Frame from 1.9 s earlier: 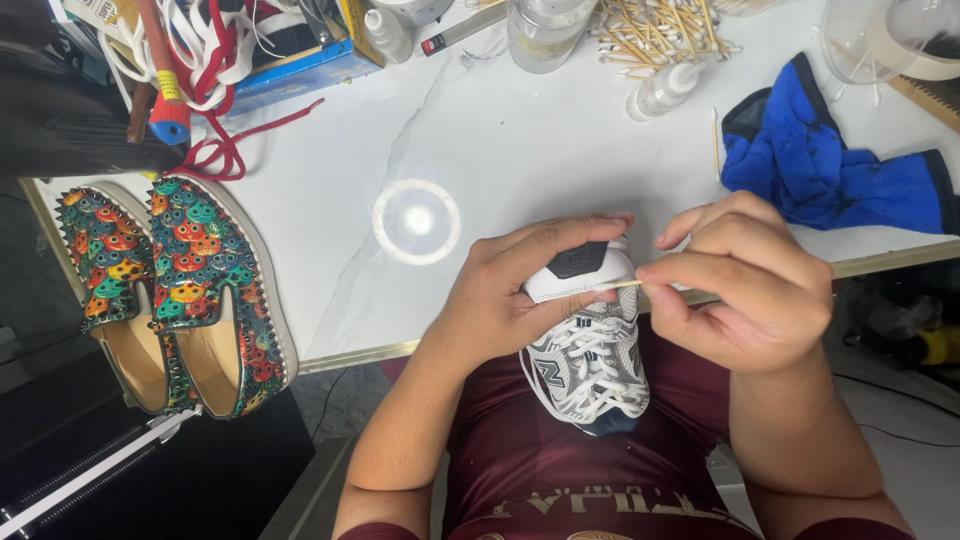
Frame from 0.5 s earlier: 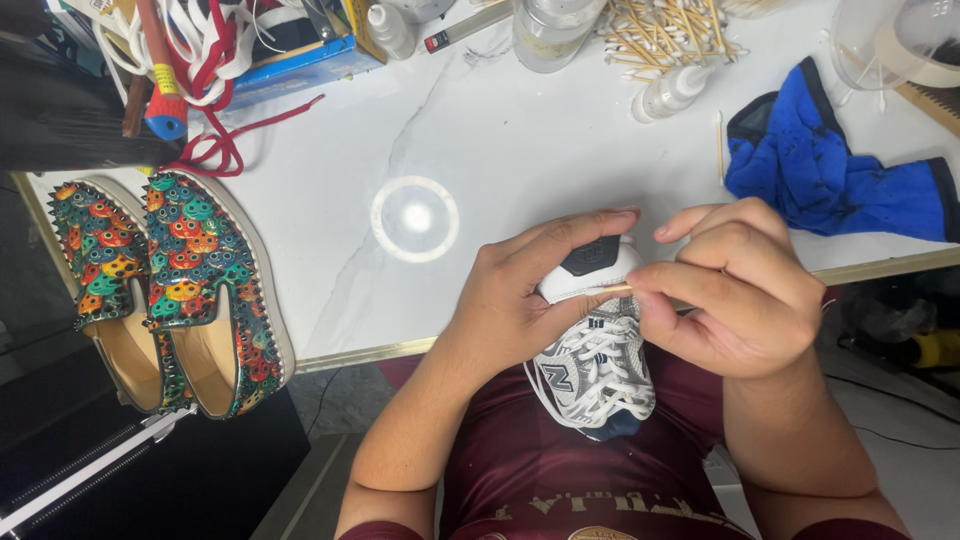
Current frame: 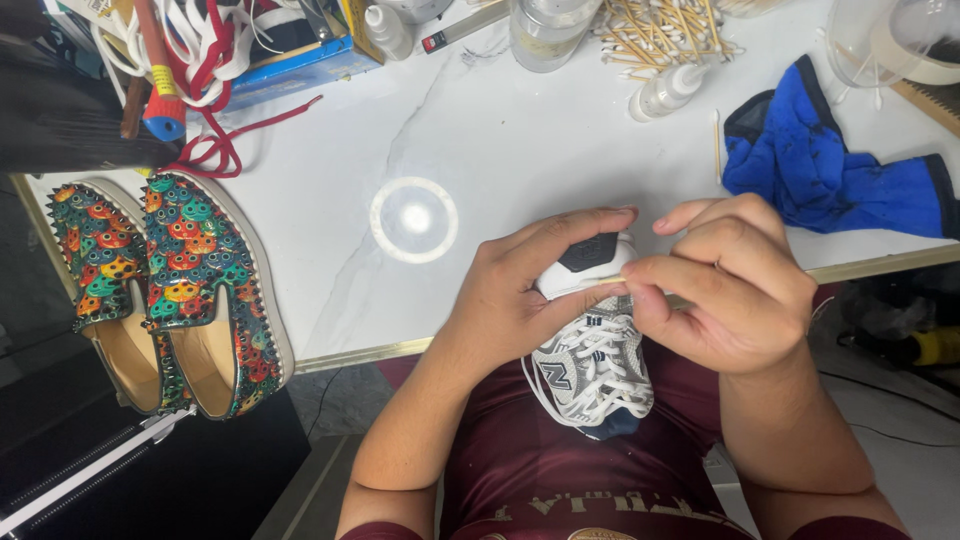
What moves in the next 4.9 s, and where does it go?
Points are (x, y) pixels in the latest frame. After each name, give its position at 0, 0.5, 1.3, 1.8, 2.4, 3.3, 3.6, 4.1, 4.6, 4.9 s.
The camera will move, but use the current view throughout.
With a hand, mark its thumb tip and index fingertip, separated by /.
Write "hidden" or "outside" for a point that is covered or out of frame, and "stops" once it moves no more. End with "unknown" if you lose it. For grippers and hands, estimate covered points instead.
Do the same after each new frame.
white and silver New Balance sneaker: (593, 345) (588, 340) (544, 323) (531, 313) (534, 316) (539, 329) (547, 334) (549, 343) (604, 268) (611, 254)
wooden cotton swab: (617, 279) (595, 273) (598, 245) (581, 252) (584, 256) (673, 218) (676, 190) (709, 202) stops
left hand: (625, 294)/(623, 215) (612, 293)/(614, 214) (533, 274)/(602, 202) (514, 262)/(593, 199) (510, 250)/(591, 207) (525, 259)/(619, 189) (576, 279)/(590, 207) (546, 310)/(503, 214) (598, 435)/(526, 302) (589, 457)/(517, 326)
right hand: (620, 266)/(636, 258) (600, 266)/(615, 256) (614, 241)/(616, 229) (599, 243)/(596, 232) (597, 246)/(597, 236) (681, 216)/(683, 206) (684, 191)/(685, 184) (579, 316)/(572, 214) (648, 199)/(558, 201) (648, 185)/(559, 187)

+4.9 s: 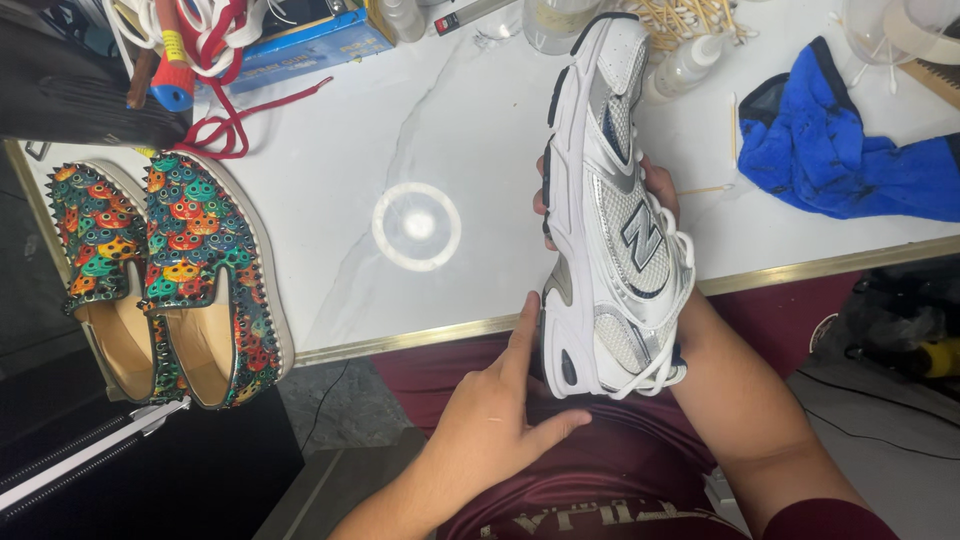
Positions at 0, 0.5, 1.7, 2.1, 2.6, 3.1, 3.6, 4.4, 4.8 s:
white and silver New Balance sneaker: (612, 218) (619, 214) (478, 170) (474, 162) (512, 212) (544, 198) (516, 187) (451, 203) (432, 176)
left hand: (589, 426)/(518, 301) (599, 386)/(548, 260) (484, 257)/(416, 198) (504, 246)/(401, 171) (435, 248)/(433, 188) (466, 259)/(483, 192) (449, 268)/(459, 175) (484, 279)/(380, 186) (464, 239)/(363, 164)
right hand: (648, 149)/(563, 152) (643, 146)/(556, 147) (520, 291)/(555, 185) (525, 273)/(531, 233) (666, 298)/(679, 286) (525, 338)/(520, 336) (558, 387)/(567, 355) outside outside

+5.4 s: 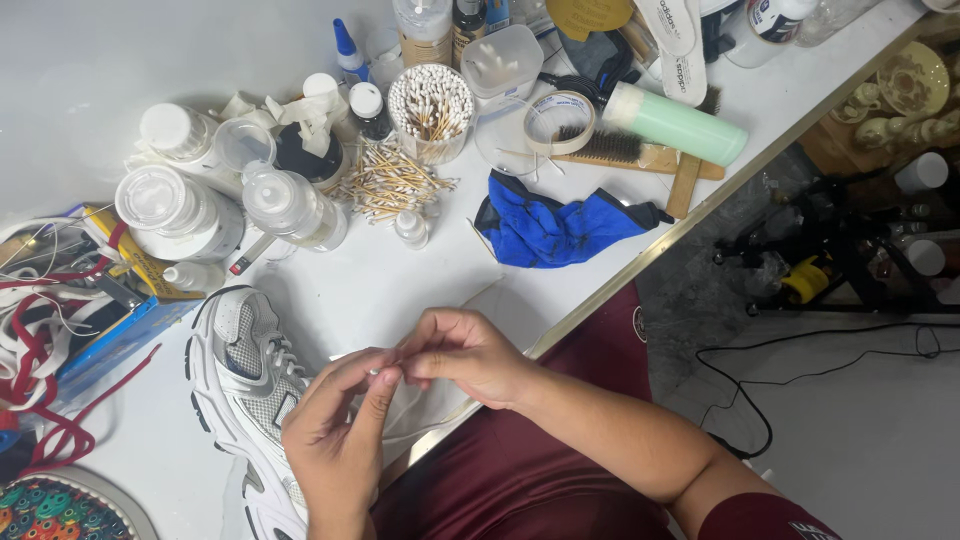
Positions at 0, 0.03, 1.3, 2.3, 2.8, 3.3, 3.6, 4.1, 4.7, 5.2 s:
white and silver New Balance sneaker: (255, 405) (255, 405) (255, 405) (255, 405) (255, 405) (255, 405) (255, 405) (258, 439) (274, 411) (272, 413)
wooden cotton swab: (390, 368) (388, 369) (342, 363) (343, 363) (373, 360) (391, 349) (402, 353) (357, 374) (337, 452) (321, 457)
small clear dropper bottle: (411, 228) (411, 228) (400, 313) (404, 315) (451, 242) (430, 234) stops
left hand: (394, 375)/(386, 356) (387, 376)/(378, 358) (350, 374)/(326, 395) (352, 373)/(328, 394) (378, 379)/(358, 388) (399, 369)/(371, 369) (402, 372)/(372, 375) (291, 522)/(199, 519) (298, 493)/(227, 458) (306, 489)/(234, 455)
right hand: (413, 364)/(411, 358) (414, 359)/(412, 349) (431, 313)/(401, 291) (433, 315)/(404, 295) (435, 259)/(443, 228) (421, 330)/(419, 322) (413, 357)/(408, 354) (367, 381)/(357, 376) (345, 448)/(328, 448) (336, 451)/(315, 453)

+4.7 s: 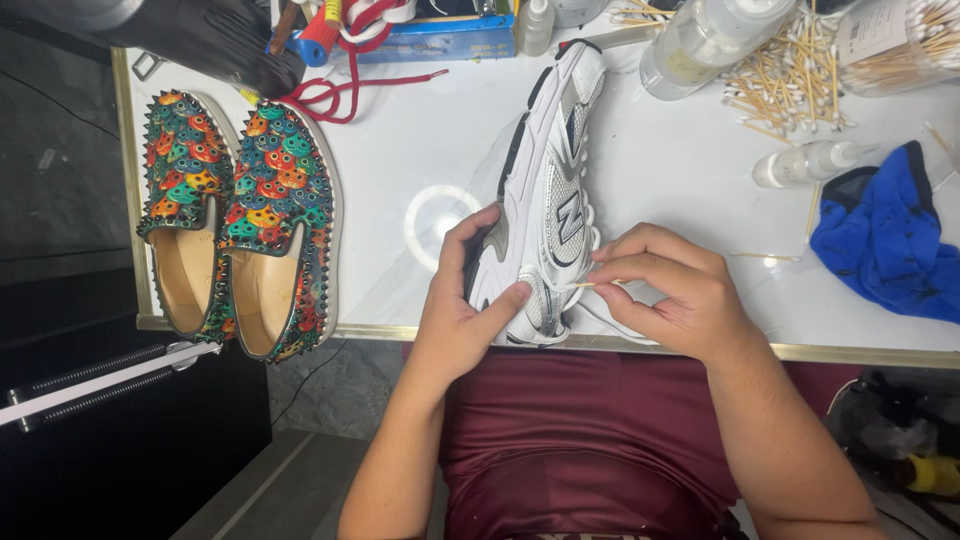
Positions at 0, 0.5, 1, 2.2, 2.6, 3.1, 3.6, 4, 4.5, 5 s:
white and silver New Balance sneaker: (547, 202) (551, 204) (555, 203) (558, 199) (561, 199) (556, 172) stops
wooden cotton swab: (594, 283) (582, 276) (588, 275) (587, 280) (593, 282) (640, 250) (689, 272) (634, 222) (645, 225) (647, 224)
small clear dropper bottle: (802, 164) (802, 164) (802, 164) (802, 164) (802, 164) (802, 164) (802, 164) (799, 167) (736, 231) (735, 228)
left hand: (527, 286)/(494, 209) (539, 288)/(504, 212) (544, 288)/(507, 213) (550, 291)/(510, 214) (551, 288)/(512, 215) (627, 289)/(625, 256) (703, 279)/(712, 263) (642, 238)/(624, 218) (650, 236)/(610, 226) (653, 235)/(612, 227)
right hand: (598, 286)/(597, 274) (592, 282)/(589, 269) (599, 279)/(598, 268) (603, 287)/(599, 274) (611, 290)/(607, 280) (708, 268)/(696, 254) (691, 280)/(672, 262) (764, 167)/(840, 141) (716, 248)/(757, 197) (716, 247)/(749, 199)

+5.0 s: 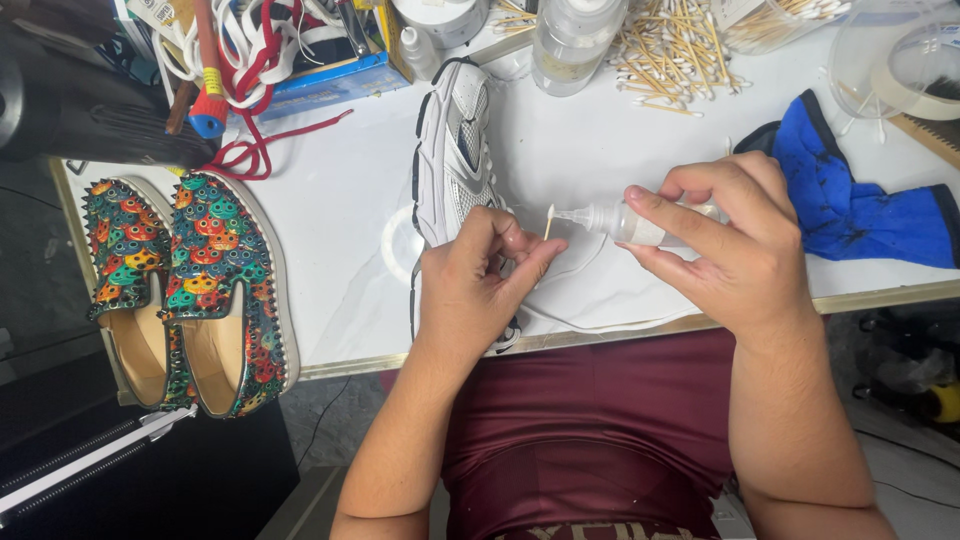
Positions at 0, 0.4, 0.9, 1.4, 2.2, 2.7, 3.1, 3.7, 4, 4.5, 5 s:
white and silver New Balance sneaker: (458, 192) (458, 192) (458, 192) (458, 192) (458, 192) (465, 215) stops
wooden cotton swab: (546, 234) (546, 235) (547, 240) (535, 237) (557, 266) (521, 297) (509, 297) (513, 300) stops
small clear dropper bottle: (633, 222) (633, 220) (672, 171) (671, 156) stops
left hand: (555, 243)/(512, 244) (558, 247)/(516, 245) (554, 244)/(522, 242) (532, 242)/(514, 246) (486, 320)/(431, 271) (510, 312)/(453, 256) (508, 308)/(456, 250) (512, 306)/(463, 251) stops
right hand: (622, 242)/(630, 196) (625, 242)/(629, 194) (641, 187)/(675, 146) (683, 190)/(745, 178) (563, 276)/(563, 261) (534, 298)/(524, 283) (529, 299)/(515, 288) (535, 296)/(520, 288) (536, 292)/(521, 285) (534, 298)/(522, 288) (536, 292)/(528, 283)

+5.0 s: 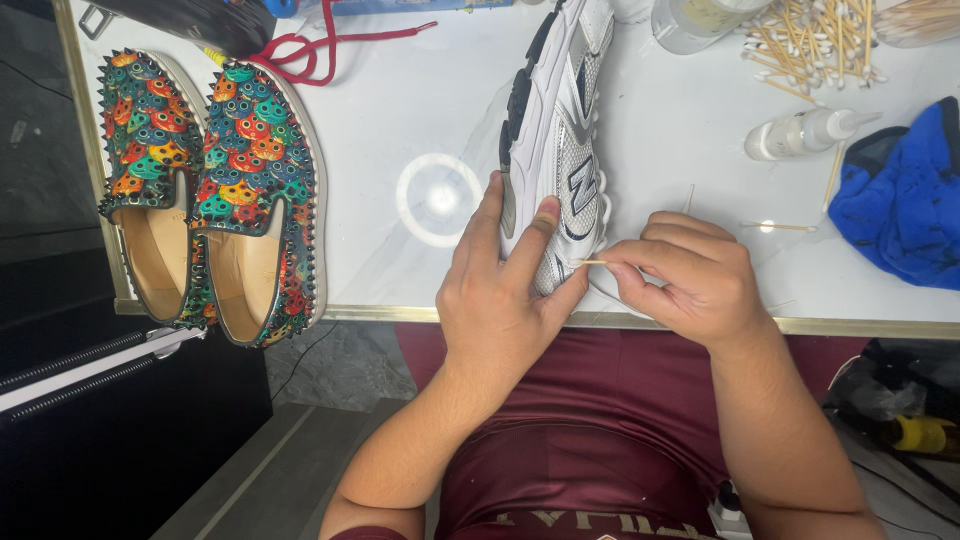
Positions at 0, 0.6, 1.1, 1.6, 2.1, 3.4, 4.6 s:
wooden cotton swab: (597, 261) (591, 257) (594, 249) (592, 251) (588, 260) (579, 270) (580, 272)
right hand: (614, 257)/(613, 245) (607, 254)/(606, 238) (607, 250)/(605, 234) (601, 248)/(604, 235) (606, 267)/(608, 256) (595, 285)/(586, 275) (602, 287)/(590, 274)

